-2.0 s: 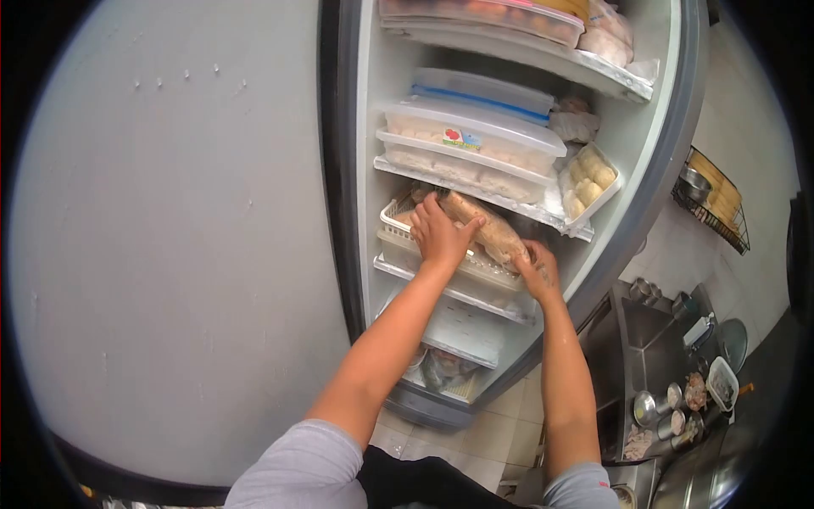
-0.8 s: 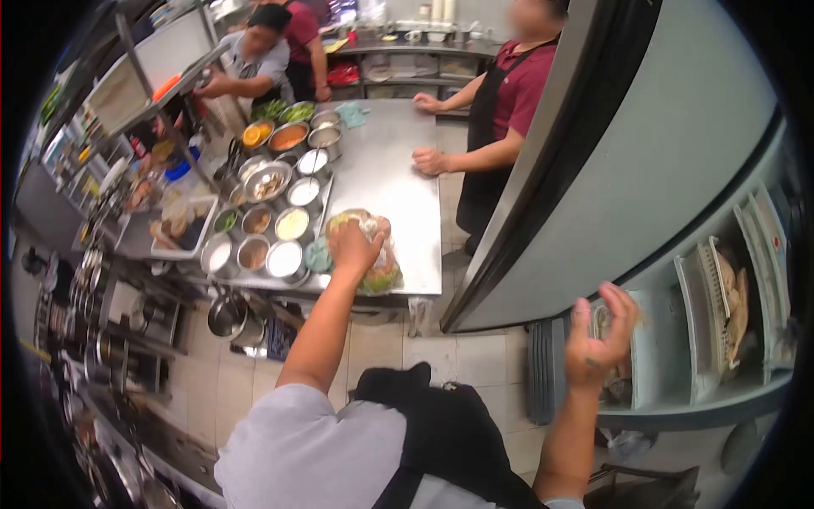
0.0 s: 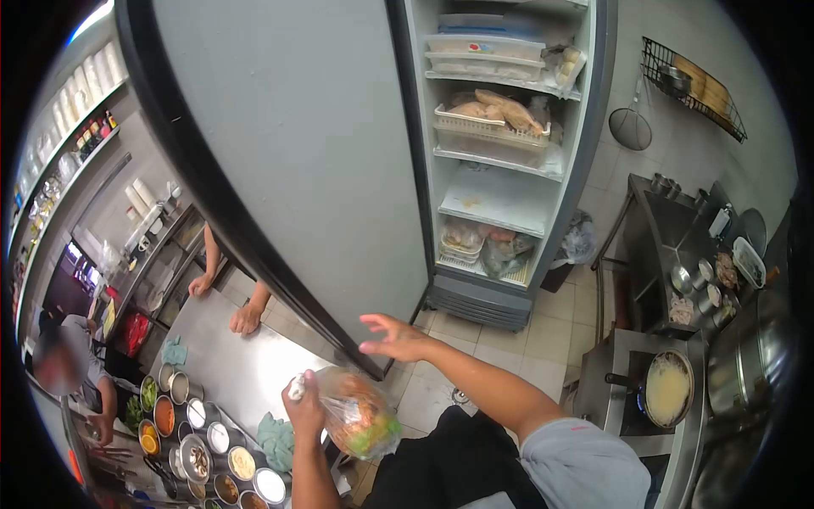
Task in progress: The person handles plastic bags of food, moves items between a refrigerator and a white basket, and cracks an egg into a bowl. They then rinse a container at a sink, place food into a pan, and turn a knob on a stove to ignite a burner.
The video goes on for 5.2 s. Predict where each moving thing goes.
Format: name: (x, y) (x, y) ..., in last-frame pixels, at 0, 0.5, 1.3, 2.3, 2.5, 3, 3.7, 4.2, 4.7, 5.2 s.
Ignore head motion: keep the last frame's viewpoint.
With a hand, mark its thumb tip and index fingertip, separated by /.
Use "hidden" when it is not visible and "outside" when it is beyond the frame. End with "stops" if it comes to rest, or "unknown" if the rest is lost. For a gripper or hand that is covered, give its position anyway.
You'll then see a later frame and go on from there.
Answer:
long plastic bag of minced meat: (510, 111) (510, 111) (510, 111) (511, 114) (517, 109) (506, 128) (505, 129) (508, 173) (496, 225) (493, 206)
knotted clear bag of orange and green food: (356, 414) (480, 262) hidden (527, 179) (527, 179) hidden hidden hidden hidden hidden
white basket of food stacked on a plastic tub: (491, 125) (491, 125) (491, 125) (492, 129) (495, 123) (492, 136) (491, 140) (489, 179) (486, 228) (484, 213)
left hand: (309, 367)/(315, 384) (468, 235)/(459, 252) (517, 196)/(515, 193) (444, 118)/(450, 127) (446, 112)/(450, 121) (435, 149)/(435, 156) (421, 144)/(430, 141) (407, 199)/(420, 191) (421, 237)/(429, 233) (428, 219)/(435, 216)
right hand: (364, 348)/(361, 310) (489, 293)/(463, 310) (531, 202)/(528, 203) (546, 130)/(540, 131) (551, 125)/(544, 126) (554, 139)/(546, 142) (552, 134)/(546, 140) (564, 179)/(554, 180) (538, 230)/(537, 233) (532, 217)/(531, 221)

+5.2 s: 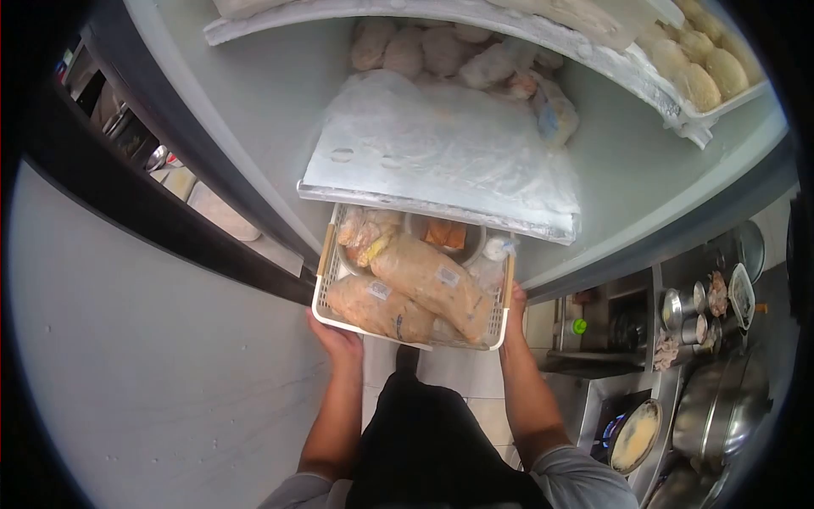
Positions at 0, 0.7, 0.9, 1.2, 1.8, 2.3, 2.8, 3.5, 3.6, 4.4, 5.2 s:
long plastic bag of minced meat: (431, 281) (434, 291) (427, 295) (422, 300) (410, 292) (407, 285) (400, 285) stops
knotted clear bag of orange and green food: hidden hidden hidden hidden hidden hidden (516, 296) (548, 396) (552, 399) (494, 127) (458, 125)
white basket of food stacked on a plastic tub: (415, 277) (426, 285) (427, 287) (423, 292) (419, 290) (416, 289) (414, 283) (419, 284) stops
left hand: (320, 309)/(331, 295) (353, 297)/(359, 290) (341, 285)/(360, 278) (389, 334)/(392, 339) (369, 327)/(369, 331) (359, 321)/(359, 322) (356, 314)/(358, 315) (360, 316)/(356, 318) stops
right hand: (500, 275)/(498, 280) (499, 313)/(493, 311) (480, 334)/(475, 329) (469, 345)/(463, 339) (505, 214)/(510, 204) (497, 197)/(504, 189) (522, 300)/(526, 294) (594, 384)/(601, 392) (607, 385)/(612, 395) (377, 102)/(388, 65) (465, 135)/(488, 70)

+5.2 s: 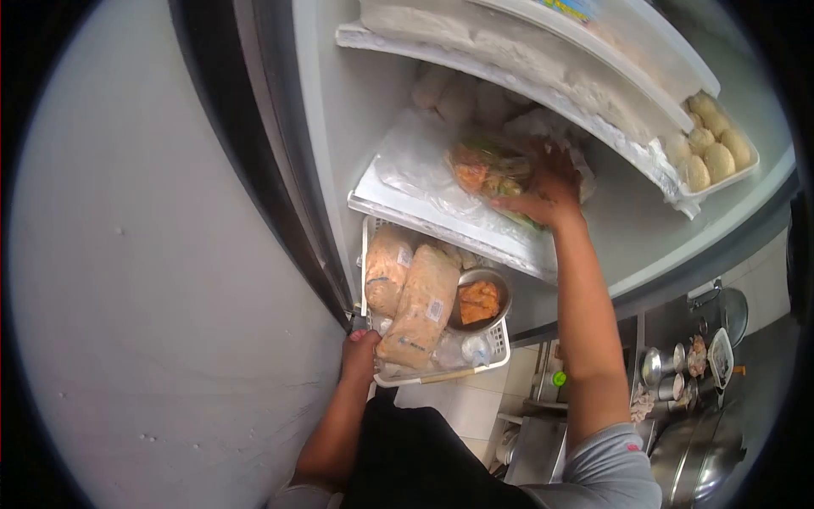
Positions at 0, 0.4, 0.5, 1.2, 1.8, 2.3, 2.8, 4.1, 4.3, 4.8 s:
long plastic bag of minced meat: (421, 307) (422, 308) (422, 308) (419, 306) (422, 308) (421, 307) (436, 314) (443, 309) (443, 308) (454, 337)
white basket of food stacked on a plastic tub: (432, 305) (433, 309) (434, 308) (429, 301) (428, 307) (426, 307) (436, 311) (447, 311) (444, 311) (451, 329)
left hand: (376, 333)/(373, 334) (377, 332)/(375, 333) (376, 333)/(374, 334) (376, 335)/(375, 336) (378, 339)/(374, 338) (377, 335)/(373, 335) (389, 330)/(391, 333) (358, 258)/(371, 252) (364, 254)/(370, 239) (369, 243)/(378, 249)
right hand: (506, 186)/(535, 136) (515, 166)/(527, 141) (525, 149)/(530, 138) (490, 43)/(474, 40) (449, 57)/(458, 55) (447, 51)/(460, 45) (507, 303)/(506, 304) (487, 357)/(487, 357) (488, 358)/(487, 356) (509, 370)/(506, 364)

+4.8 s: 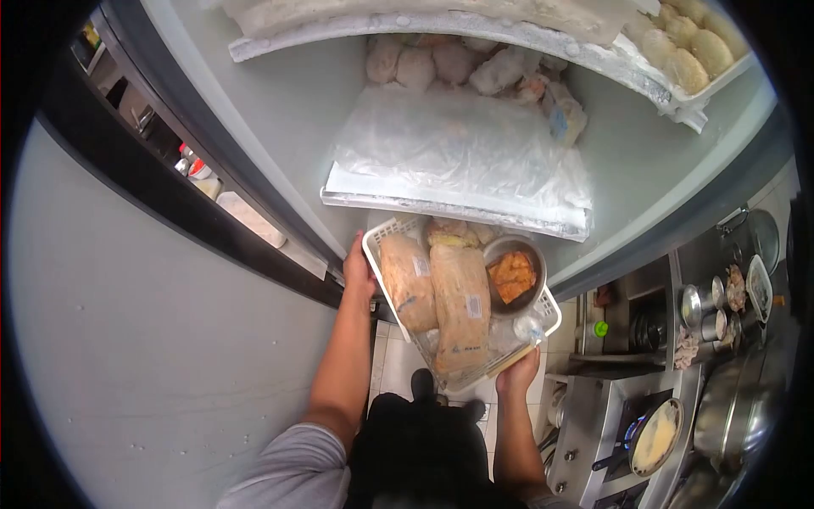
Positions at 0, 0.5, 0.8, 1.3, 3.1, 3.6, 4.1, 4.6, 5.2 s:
long plastic bag of minced meat: (460, 312) (482, 343) (497, 406) (502, 296) hidden (573, 252) (573, 252) hidden hidden
white basket of food stacked on a plastic tub: (460, 303) (475, 319) (476, 370) (437, 254) (451, 159) (451, 159) (451, 159) hidden hidden
gray refrigerator door: (153, 344) (153, 344) (153, 344) (153, 344) (153, 344) (153, 344) (132, 384) (430, 285) (349, 74)
left hand: (362, 231)/(374, 234) (391, 268)/(398, 272) (356, 352)/(367, 350) (235, 286)/(264, 274) unknown
right hand: (530, 336)/(526, 330) (555, 347)/(549, 337) (589, 353)/(576, 345) (593, 176)/(582, 184) unknown

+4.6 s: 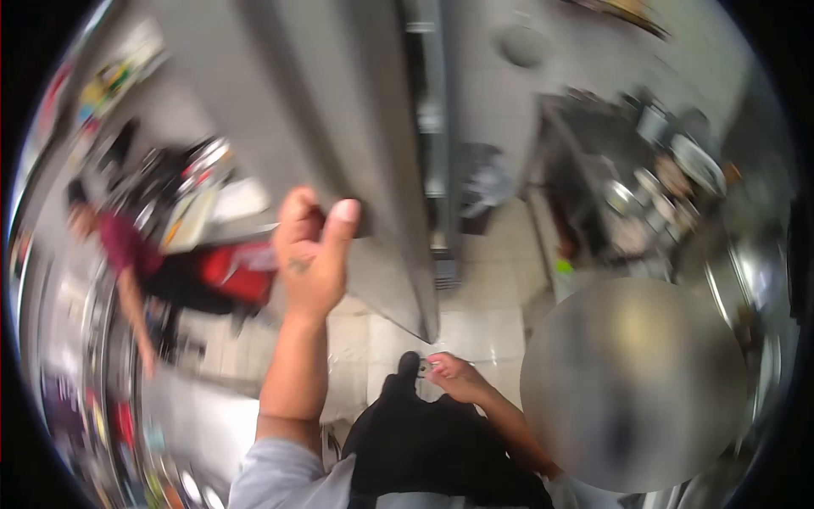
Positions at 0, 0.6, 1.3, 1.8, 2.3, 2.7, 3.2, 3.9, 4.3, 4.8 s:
gray refrigerator door: (324, 127) (314, 103) stops
shallow steel bowl: (621, 197) (621, 197) (621, 197) (621, 197) (621, 199) (619, 198) (592, 261) (476, 423) (282, 426) (214, 428)
left hand: (349, 200)/(335, 204) (475, 173)/(476, 169) (518, 185)/(516, 185) (621, 131)/(623, 134) (643, 141)/(644, 143) (625, 137)/(624, 143) unknown
right hand: (428, 373)/(430, 358) (522, 354)/(528, 357) (617, 254)/(616, 254) (633, 197)/(623, 208) (628, 198)/(625, 204) (624, 207)/(624, 212) unknown

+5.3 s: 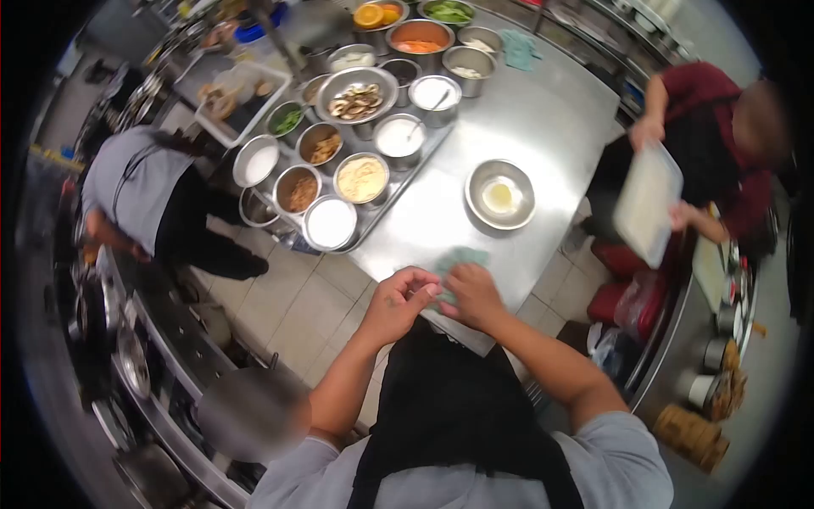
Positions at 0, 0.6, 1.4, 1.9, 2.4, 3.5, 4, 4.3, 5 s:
green cleaning cloth: (458, 266) (418, 277) stops
white egg: hidden hidden hidden (742, 284) (725, 269) (537, 206) (514, 179) (507, 182) (505, 183)
left hand: (433, 285)/(435, 281) (529, 254)/(518, 258) unknown
right hand: (447, 298)/(454, 281) (557, 299)/(558, 281) unknown

